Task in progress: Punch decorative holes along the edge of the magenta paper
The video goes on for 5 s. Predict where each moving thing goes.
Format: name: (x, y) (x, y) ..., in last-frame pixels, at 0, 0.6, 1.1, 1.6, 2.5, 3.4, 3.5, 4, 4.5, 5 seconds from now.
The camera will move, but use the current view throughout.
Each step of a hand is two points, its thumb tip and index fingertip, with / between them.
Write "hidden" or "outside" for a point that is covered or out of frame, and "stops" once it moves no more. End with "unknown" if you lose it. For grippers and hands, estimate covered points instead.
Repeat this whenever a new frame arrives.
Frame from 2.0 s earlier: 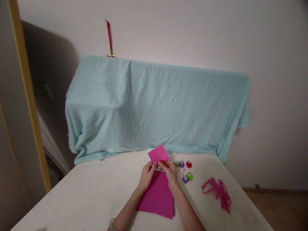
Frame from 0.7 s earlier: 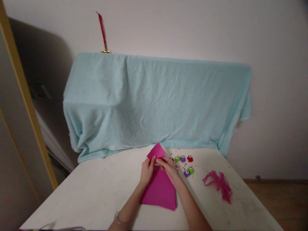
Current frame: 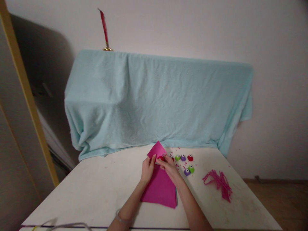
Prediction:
small magenta paper piece: (157, 151) (155, 150) (155, 149) (156, 151) (154, 150) (150, 153) (151, 153) (153, 152) (149, 151) (153, 153)

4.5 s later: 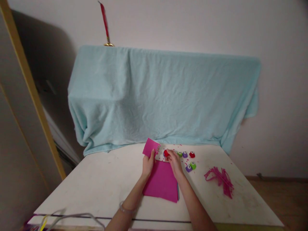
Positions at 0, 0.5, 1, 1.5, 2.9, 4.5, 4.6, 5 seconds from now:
small magenta paper piece: (151, 148) (155, 149) (156, 149) (155, 148) (143, 147) (150, 148) stops
green craft punch: hidden hidden hidden hidden (157, 147) (164, 145) (165, 145) (162, 146)

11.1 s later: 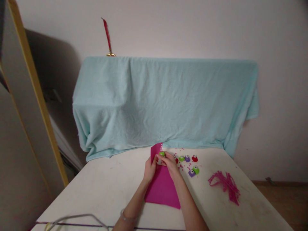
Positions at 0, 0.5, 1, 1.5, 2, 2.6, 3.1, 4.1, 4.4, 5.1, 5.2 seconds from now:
green craft punch: (162, 154) (163, 154) (163, 154) (162, 153) (163, 153) (163, 154) (164, 153) (169, 153) stops
right hand: (159, 156)/(160, 157) (160, 155)/(161, 156) (161, 155)/(160, 156) (160, 155)/(160, 156) (160, 155)/(161, 156) (161, 155)/(161, 156) (161, 154)/(161, 155) (170, 149)/(168, 151) stops

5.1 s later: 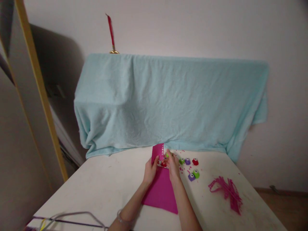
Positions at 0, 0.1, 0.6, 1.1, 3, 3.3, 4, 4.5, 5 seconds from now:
green craft punch: (167, 155) (166, 155) (166, 155) (168, 155) hidden hidden (166, 159) (162, 162) (162, 162)
left hand: (158, 157)/(160, 164) (158, 158)/(160, 164) (158, 158)/(160, 164) (158, 158)/(160, 162) (160, 158)/(158, 162) (159, 158)/(159, 168) (155, 155)/(158, 157) (155, 158)/(158, 159) (156, 158)/(157, 160)
right hand: (168, 151)/(167, 153) (168, 151)/(167, 153) (168, 151)/(167, 153) (169, 151)/(168, 152) (162, 157)/(162, 159) unknown

